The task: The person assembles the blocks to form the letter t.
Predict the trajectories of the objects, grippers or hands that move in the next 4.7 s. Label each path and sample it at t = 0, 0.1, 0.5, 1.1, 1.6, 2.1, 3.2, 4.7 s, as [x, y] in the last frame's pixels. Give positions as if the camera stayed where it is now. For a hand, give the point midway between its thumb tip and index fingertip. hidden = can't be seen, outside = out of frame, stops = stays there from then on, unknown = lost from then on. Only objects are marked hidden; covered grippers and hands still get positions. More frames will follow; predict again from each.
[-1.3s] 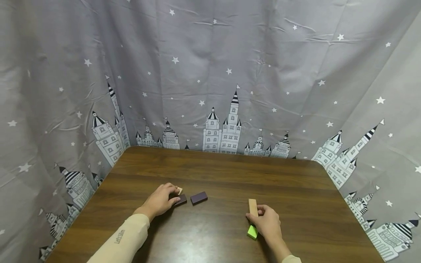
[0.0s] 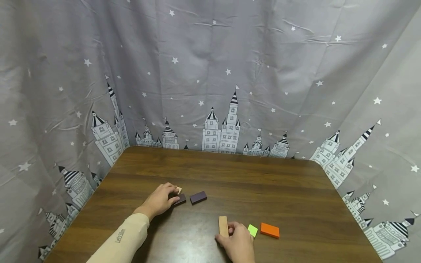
dark brown block: [180, 199] [180, 199] [180, 199] [180, 199] [180, 199] [178, 201] [215, 212] [213, 213]
left hand: [171, 195] [171, 195] [171, 195] [172, 195] [174, 197] [172, 201] [208, 212] [206, 199]

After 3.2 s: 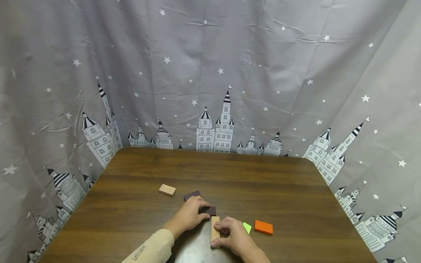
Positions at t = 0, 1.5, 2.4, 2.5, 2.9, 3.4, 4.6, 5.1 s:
purple block: [192, 195] [192, 195] [193, 196] [194, 195] [217, 200] [228, 209] [223, 212] [224, 212]
left hand: [202, 211] [200, 198] [185, 197] [187, 196] [208, 200] [218, 209] [210, 209] [210, 210]

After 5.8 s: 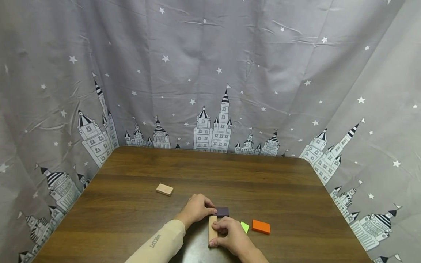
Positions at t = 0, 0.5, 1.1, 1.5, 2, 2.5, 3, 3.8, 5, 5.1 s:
short light wooden block: [164, 189] [164, 189] [165, 189] [167, 188] [180, 186] [196, 191] [206, 194] [214, 199] stops
left hand: [208, 210] [193, 189] [155, 184] [160, 186] [174, 184] [190, 187] [199, 190] [205, 195] [209, 204] [208, 204]

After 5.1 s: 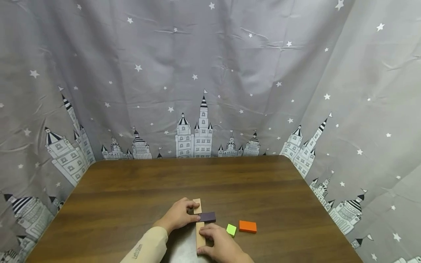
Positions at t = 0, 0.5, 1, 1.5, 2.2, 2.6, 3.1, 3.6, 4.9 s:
lime green cube: [231, 230] [231, 230] [231, 230] [230, 230] [213, 256] [204, 262] stops
right hand: [189, 240] [208, 234] [219, 233] [219, 233] [202, 259] outside outside [201, 249] [236, 226]

